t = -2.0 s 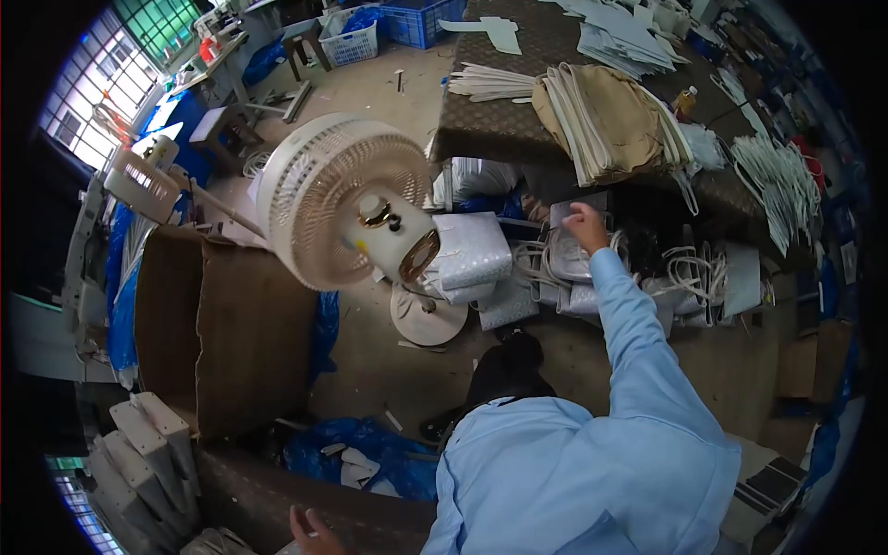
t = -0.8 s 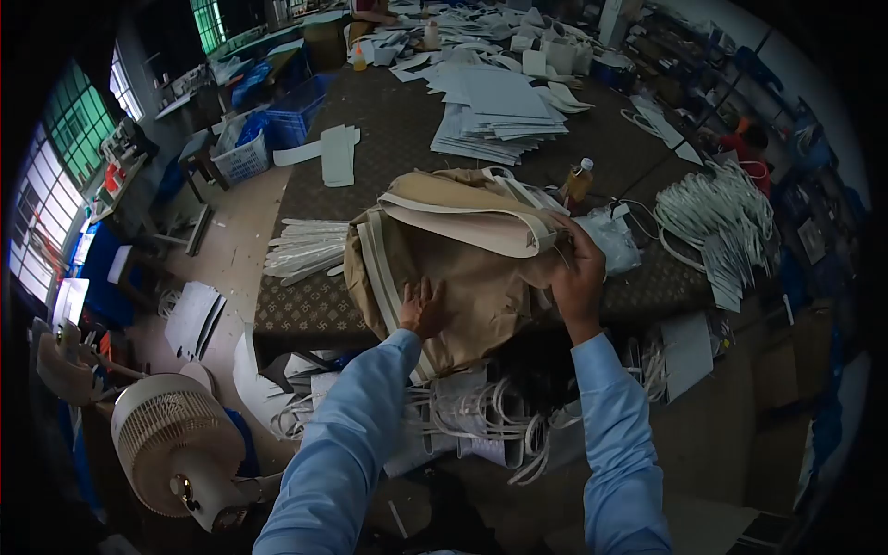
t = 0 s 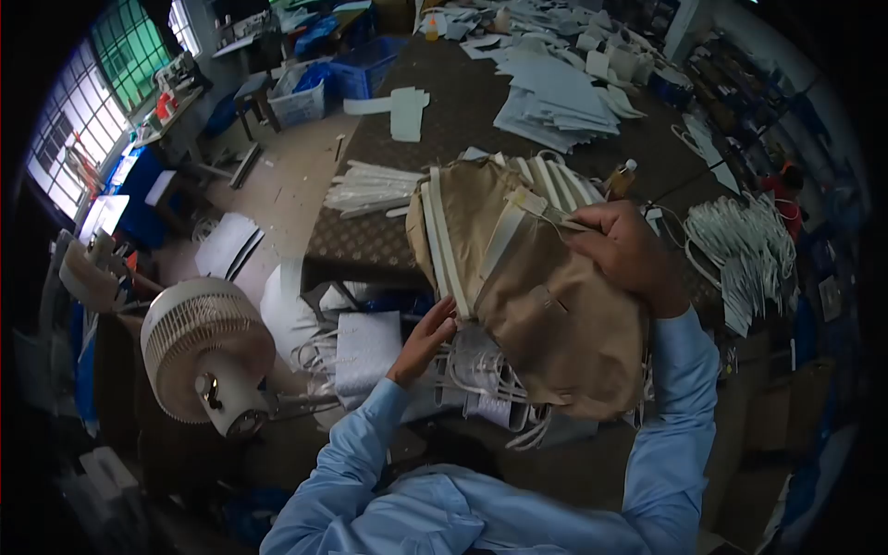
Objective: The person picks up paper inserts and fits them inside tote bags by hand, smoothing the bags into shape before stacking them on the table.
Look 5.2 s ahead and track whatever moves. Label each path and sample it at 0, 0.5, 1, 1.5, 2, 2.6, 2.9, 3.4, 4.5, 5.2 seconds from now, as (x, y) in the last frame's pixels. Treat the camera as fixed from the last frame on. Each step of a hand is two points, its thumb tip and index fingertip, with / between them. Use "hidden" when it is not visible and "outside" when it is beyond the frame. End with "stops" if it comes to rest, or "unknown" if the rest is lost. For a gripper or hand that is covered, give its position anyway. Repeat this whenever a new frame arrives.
tan bag insert with white trim: (562, 312) (205, 532) outside outside (146, 549) outside outside hidden hidden hidden
left hand: (451, 319)/(448, 297) (303, 494)/(294, 482) (264, 547)/(262, 544) outside outside outside unknown
right hand: (568, 236)/(562, 230) (338, 526)/(310, 533) (259, 553)/(242, 541) (209, 517)/(206, 510) (150, 517)/(153, 518) (160, 537)/(161, 535) (118, 537)/(118, 534) unknown

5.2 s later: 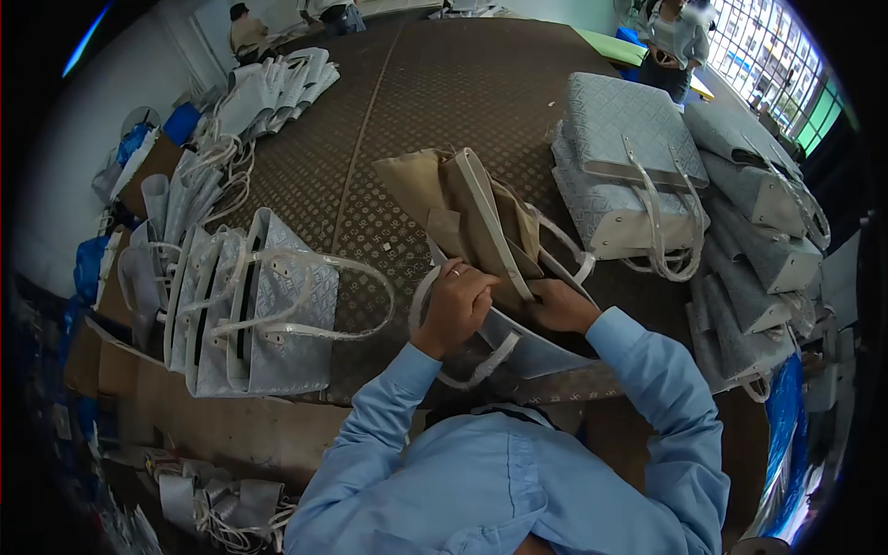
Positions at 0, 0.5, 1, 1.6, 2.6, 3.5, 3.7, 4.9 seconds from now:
tan bag insert with white trim: (469, 222) (464, 230) (479, 245) (502, 286) (516, 266) (490, 303) (481, 307) (478, 327)
silver patterned tote bag: (520, 333) (515, 324) (518, 354) (517, 365) (501, 324) (526, 350) (533, 356) (520, 340)
left hand: (488, 287)/(496, 281) (474, 286)/(482, 265) (486, 302)/(478, 268) (497, 193)/(533, 200) (456, 236)/(455, 232) (461, 297)/(448, 272) (469, 314)/(446, 283) (463, 334)/(440, 297)
right hand: (527, 308)/(516, 296) (514, 306)/(515, 299) (521, 341)/(511, 324) (538, 371)/(518, 342) (565, 322)/(562, 316) (518, 340)/(516, 318) (489, 323)/(493, 312) (490, 344)/(496, 337)

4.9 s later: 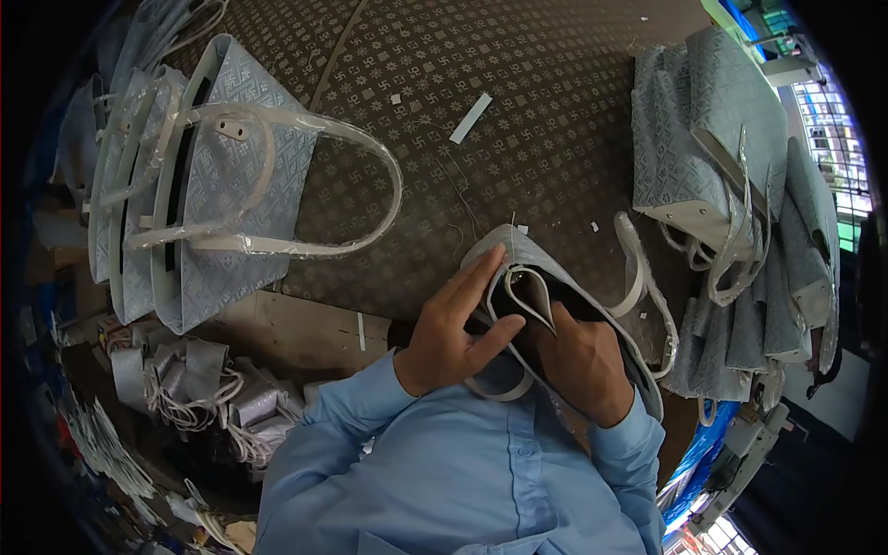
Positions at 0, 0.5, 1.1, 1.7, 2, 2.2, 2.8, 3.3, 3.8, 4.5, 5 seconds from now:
tan bag insert with white trim: (527, 298) (529, 311) (528, 301) (531, 289) (528, 287) (530, 275) (493, 170) (526, 205) (528, 189) (537, 229) (539, 212)
silver patterned tote bag: (555, 305) (521, 276) (560, 303) (596, 346) (600, 354) (604, 345) (515, 177) (537, 194) (541, 182) (543, 216) (543, 201)
left hand: (516, 322)/(495, 248) (505, 310)/(490, 256) (505, 295)/(508, 262) (519, 270)/(522, 252) (530, 268)/(526, 255) (528, 251)/(518, 246) (402, 337)/(400, 312) (523, 361)/(521, 342) (541, 331)/(528, 334) (526, 338)/(538, 311) (541, 346)/(537, 326)
right hand: (537, 330)/(549, 325) (528, 338)/(536, 314) (539, 333)/(543, 316) (545, 312)/(552, 309) (541, 311)/(546, 306) (542, 292)/(547, 286) (447, 257)/(449, 214) (552, 201)/(561, 196) (573, 190)/(573, 173) (588, 310)/(601, 289) (585, 315)/(601, 286)

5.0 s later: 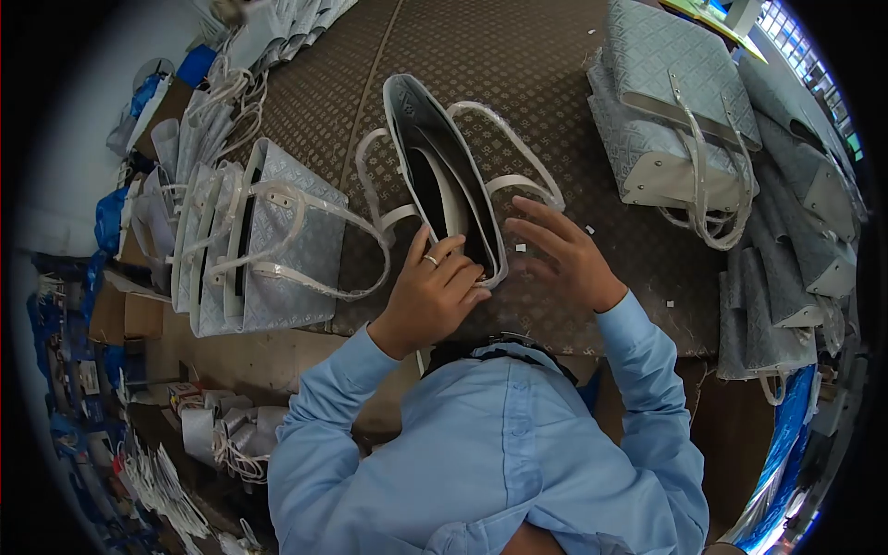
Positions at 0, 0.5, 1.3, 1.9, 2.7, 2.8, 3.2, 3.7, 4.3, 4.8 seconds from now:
tan bag insert with white trim: (444, 191) (454, 194) (441, 193) (498, 241) (603, 271) (600, 283) (604, 302) (623, 312) (611, 276) (613, 284)
silver patterned tote bag: (444, 183) (454, 183) (441, 179) (488, 238) (528, 284) (543, 279) (550, 295) (573, 293) (583, 289) (571, 282)
left hand: (487, 295)/(477, 278) (525, 288)/(504, 282) (474, 302)/(470, 291) (405, 124)/(391, 118) (427, 240)/(426, 221) (443, 221)/(425, 196) (458, 209)/(456, 211) (450, 227)/(450, 228) (451, 224)/(453, 224) (448, 233)/(457, 233)
right hand: (521, 264)/(512, 229) (520, 273)/(514, 244) (504, 305)/(482, 282) (579, 347)/(584, 328) (499, 248)/(501, 251) (485, 249)/(486, 247) (501, 261)/(509, 255) (510, 269)/(516, 257) (472, 251)/(479, 241) (499, 271)/(514, 270)

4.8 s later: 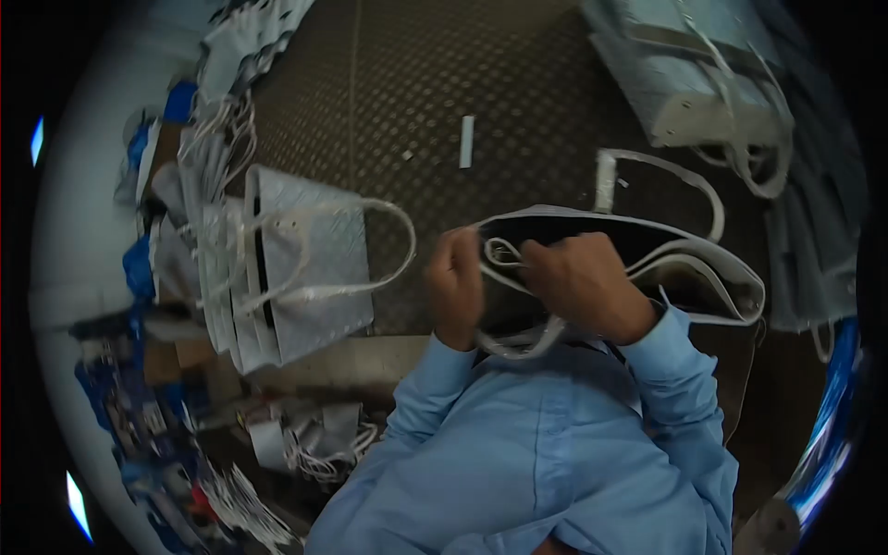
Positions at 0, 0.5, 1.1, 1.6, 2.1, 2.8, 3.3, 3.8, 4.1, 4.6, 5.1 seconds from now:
tan bag insert with white trim: (659, 271) (644, 273) (502, 252) (504, 242) (640, 264) (504, 232) (521, 183) (534, 170) (533, 165) (526, 168) (516, 184)
silver patterned tote bag: (610, 271) (588, 262) (512, 228) (499, 206) (603, 256) (508, 245) (520, 189) (538, 178) (535, 171) (526, 176) (513, 188)
left hand: (462, 235)/(473, 231) (463, 248)/(473, 229) (476, 259)/(468, 237) (469, 233)/(457, 218) (481, 222)/(479, 213) (363, 297)/(361, 291) (552, 325)/(549, 300) (554, 303)/(540, 293) (568, 300)/(541, 306) (587, 295)/(569, 291) (528, 294)/(520, 252)
right hand: (526, 271)/(543, 267) (514, 260)/(534, 261) (514, 265)/(509, 250) (520, 256)/(507, 230) (512, 244)/(518, 242) (667, 263)/(695, 225) (588, 198)/(592, 208) (628, 165)/(619, 190) (601, 169)/(589, 182) (584, 261)/(584, 234) (544, 314)/(545, 288)

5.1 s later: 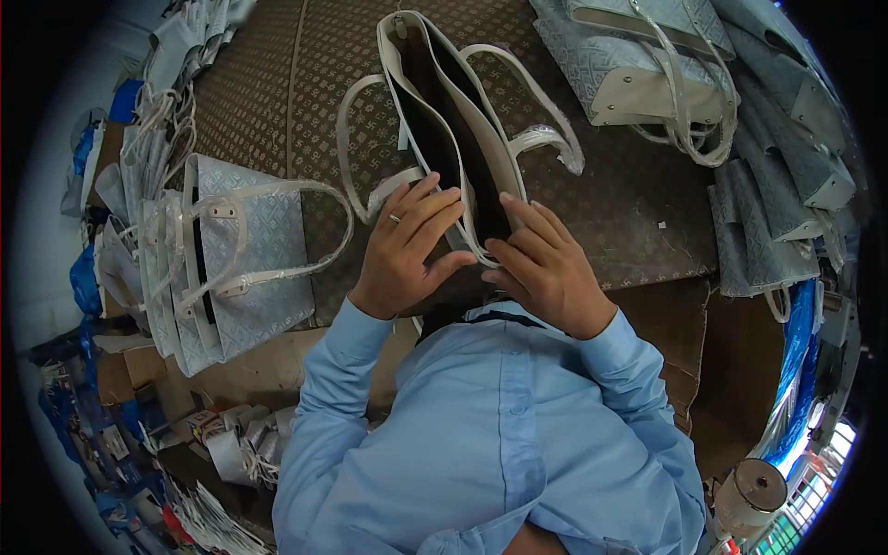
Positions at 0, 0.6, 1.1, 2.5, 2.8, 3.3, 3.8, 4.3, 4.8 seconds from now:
tan bag insert with white trim: (455, 146) (442, 128) (444, 179) (492, 182) (482, 199) (507, 196) (511, 208) (494, 224) (498, 231)
silver patterned tote bag: (452, 150) (439, 137) (457, 186) (482, 213) (481, 222) (497, 220) (509, 231) (491, 240) (491, 247)
left hand: (472, 255)/(462, 212) (461, 238)/(446, 194) (394, 170)/(407, 139) (472, 207)/(472, 212) (454, 241)/(467, 230) (507, 248)/(510, 232) (525, 271)/(525, 240) (483, 271)/(489, 250) (519, 261)/(505, 276)
right hand: (490, 275)/(489, 247) (481, 287)/(487, 256) (422, 339)/(406, 316) (522, 245)/(518, 228) (529, 242)/(524, 211) (578, 235)/(570, 208) (581, 245)/(567, 225) (566, 251)/(554, 237) (564, 261)/(563, 246)

